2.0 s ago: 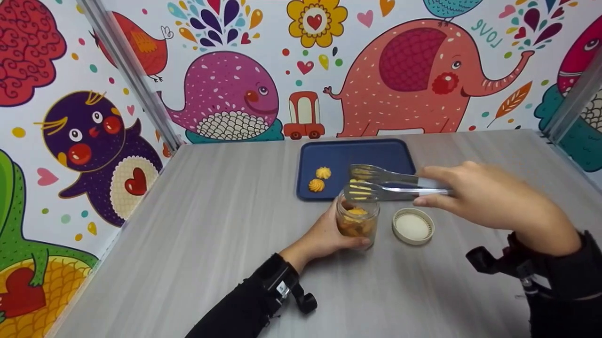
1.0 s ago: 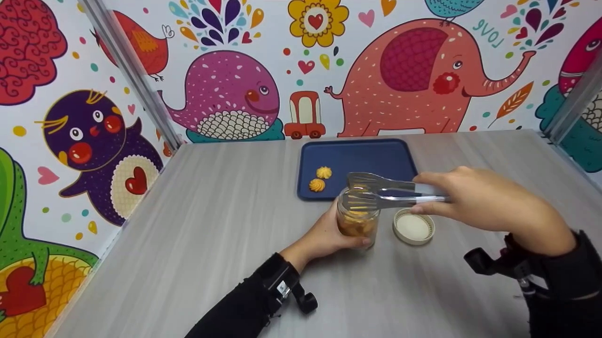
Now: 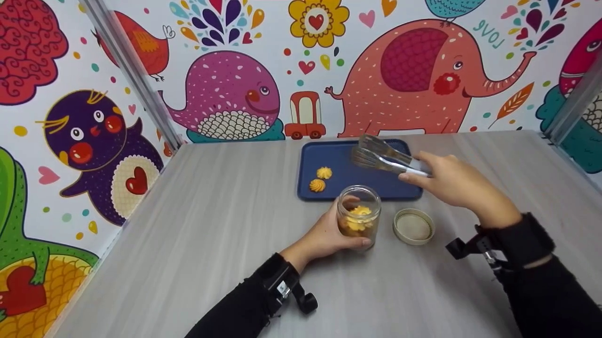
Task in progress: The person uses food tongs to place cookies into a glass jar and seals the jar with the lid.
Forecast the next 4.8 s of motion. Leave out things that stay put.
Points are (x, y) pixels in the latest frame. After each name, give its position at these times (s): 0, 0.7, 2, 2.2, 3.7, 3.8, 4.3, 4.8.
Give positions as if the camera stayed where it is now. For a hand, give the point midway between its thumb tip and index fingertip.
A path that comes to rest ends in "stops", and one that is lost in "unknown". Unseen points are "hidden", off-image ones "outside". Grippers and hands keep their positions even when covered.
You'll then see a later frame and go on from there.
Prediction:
metal food tongs: (403, 163) (357, 176) (360, 182) (369, 184) (414, 172) (415, 169) (414, 160) (411, 163)
yellow swirl cookie: (317, 185) (317, 185) (327, 186) (336, 187) (378, 165) (378, 162) (371, 152) (362, 155)
right hand: (403, 176) (358, 183) (362, 189) (371, 190) (413, 181) (414, 179) (415, 169) (410, 175)

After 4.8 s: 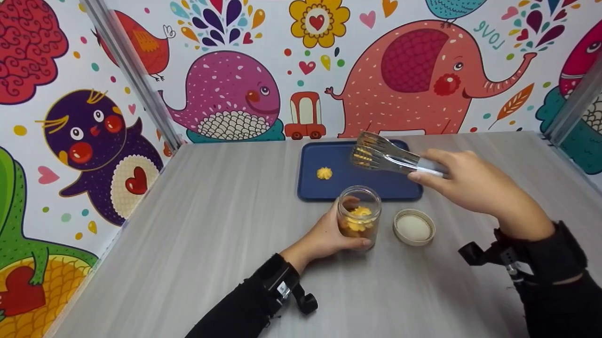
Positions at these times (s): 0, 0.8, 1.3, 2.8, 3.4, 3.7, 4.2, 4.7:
metal food tongs: (412, 163) (410, 184) (409, 191) (407, 185) (400, 166) (380, 163) (362, 164) (354, 167)
yellow swirl cookie: (363, 156) (359, 185) (357, 195) (357, 208) stops
right hand: (411, 175) (410, 196) (407, 204) (407, 196) (400, 176) (381, 173) (364, 172) (355, 175)

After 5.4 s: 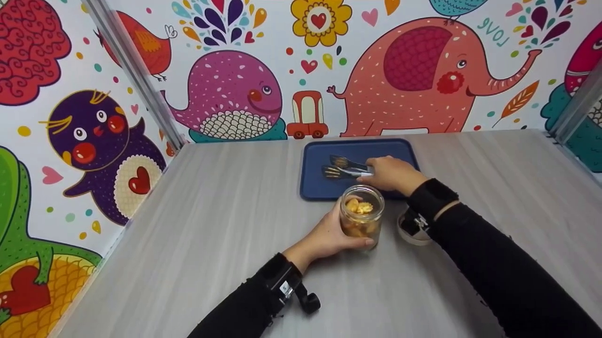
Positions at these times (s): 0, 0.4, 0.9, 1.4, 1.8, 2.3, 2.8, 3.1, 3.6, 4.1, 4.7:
metal food tongs: (361, 171) (379, 173) (408, 181) (414, 179) (423, 166) (425, 157) (418, 162) (413, 169) (411, 185) stops
yellow swirl cookie: (332, 173) (350, 173) (379, 178) (384, 175) (387, 161) (382, 150) (366, 158) (362, 166) (359, 188) (360, 196) (357, 206)
right hand: (363, 177) (380, 179) (412, 187) (418, 185) (424, 178) (425, 167) (417, 174) (415, 181) (409, 196) stops

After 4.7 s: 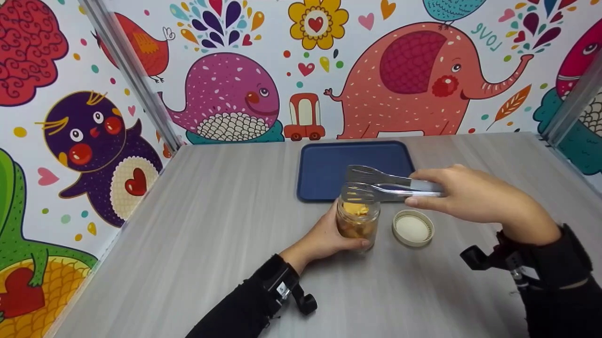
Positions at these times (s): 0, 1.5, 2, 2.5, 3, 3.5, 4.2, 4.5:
metal food tongs: (407, 187) (446, 153) (459, 161) (462, 172) (462, 175) (462, 177) stops
right hand: (406, 200) (443, 160) (462, 167) (467, 180) (467, 183) (465, 191) (462, 182) (441, 169)

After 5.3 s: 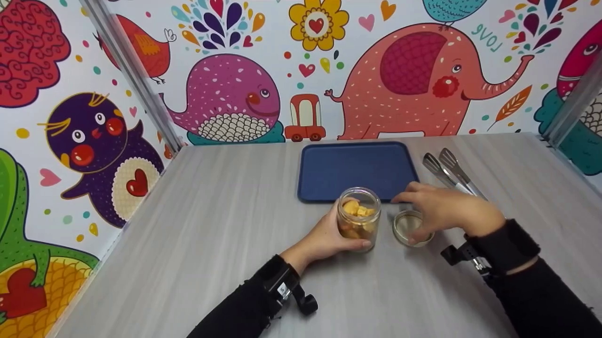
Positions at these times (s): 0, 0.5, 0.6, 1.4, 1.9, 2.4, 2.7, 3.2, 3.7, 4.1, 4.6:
cream round jar lid: (412, 227) (407, 228) (407, 228) (405, 206) (406, 201) (404, 198) (401, 195) (404, 197) (403, 200) (402, 198) (392, 186)
right hand: (398, 228) (404, 242) (405, 242) (402, 215) (399, 211) (395, 208) (393, 204) (394, 205) (394, 207) (392, 205) (383, 193)

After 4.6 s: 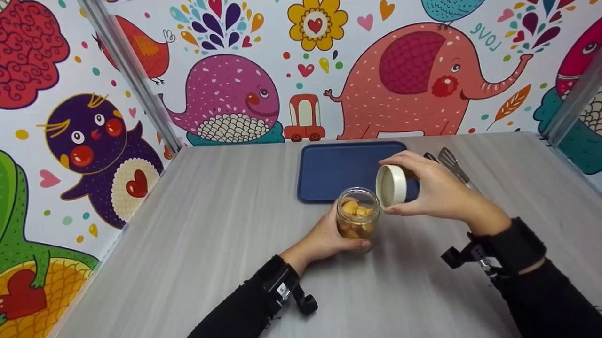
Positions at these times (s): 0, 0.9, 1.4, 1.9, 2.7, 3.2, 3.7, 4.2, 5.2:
cream round jar lid: (391, 186) (359, 200) stops
right hand: (382, 192) (353, 205) (356, 203) stops

